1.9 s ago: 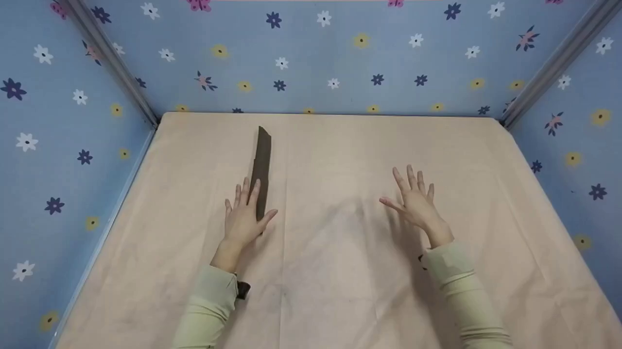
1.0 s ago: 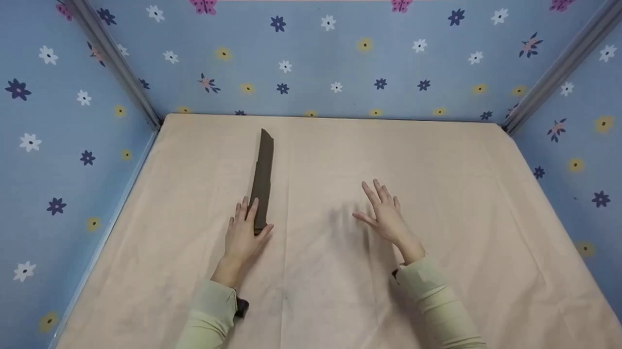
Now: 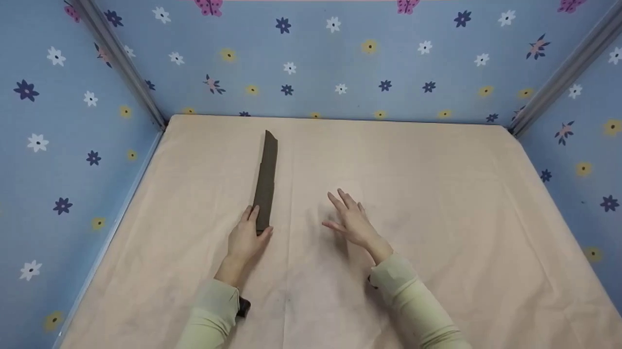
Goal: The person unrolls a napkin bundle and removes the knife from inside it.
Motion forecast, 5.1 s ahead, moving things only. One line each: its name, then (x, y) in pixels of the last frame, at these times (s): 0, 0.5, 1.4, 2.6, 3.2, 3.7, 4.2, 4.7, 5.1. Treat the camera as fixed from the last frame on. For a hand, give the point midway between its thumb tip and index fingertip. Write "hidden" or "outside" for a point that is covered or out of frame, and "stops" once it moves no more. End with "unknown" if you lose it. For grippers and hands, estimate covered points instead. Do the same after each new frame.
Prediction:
left hand: (258, 212) (253, 212) (242, 217) (225, 219) (224, 221) (236, 229) (241, 233) stops

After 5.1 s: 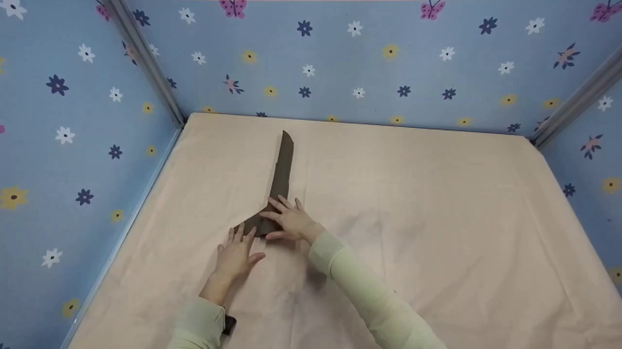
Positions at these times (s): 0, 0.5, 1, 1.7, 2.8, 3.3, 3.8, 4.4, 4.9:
dark brown cloth napkin: (278, 191) (280, 191) (282, 194) (284, 198) (288, 201) stops
left hand: (254, 236) (254, 235) (254, 236) (254, 236) (253, 236) (254, 230) (259, 218) (265, 221) unknown
right hand: (256, 221) (260, 220) (267, 220) (275, 220) (288, 221) (284, 216) (276, 213) (271, 208) (267, 210)

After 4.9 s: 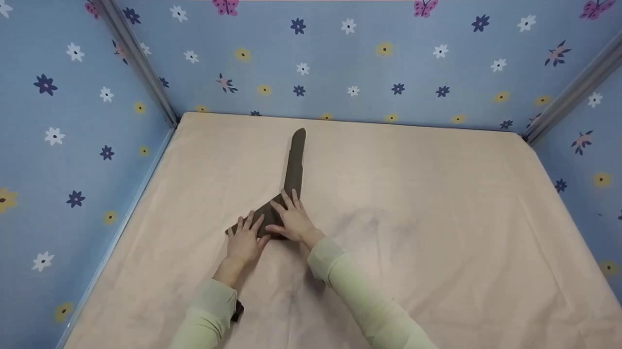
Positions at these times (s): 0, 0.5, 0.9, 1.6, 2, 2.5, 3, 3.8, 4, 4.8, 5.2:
right hand: (262, 209) (265, 211) (268, 213) (272, 214) (275, 213) (280, 211) (286, 211) (298, 212) (301, 212) (306, 213) (298, 210)

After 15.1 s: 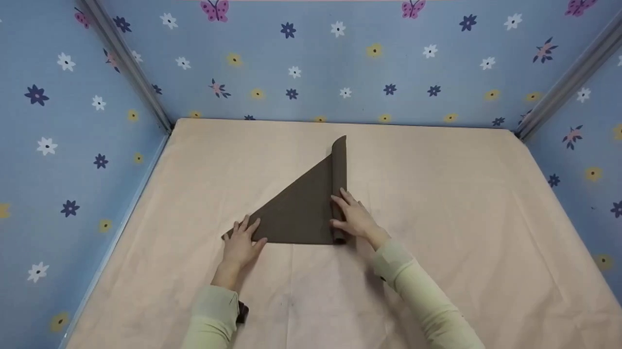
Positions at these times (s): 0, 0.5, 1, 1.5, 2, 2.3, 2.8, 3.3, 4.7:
right hand: (324, 204) (330, 203) (335, 204) (340, 205) (342, 205) (334, 206) (325, 207) (325, 209) (336, 207)

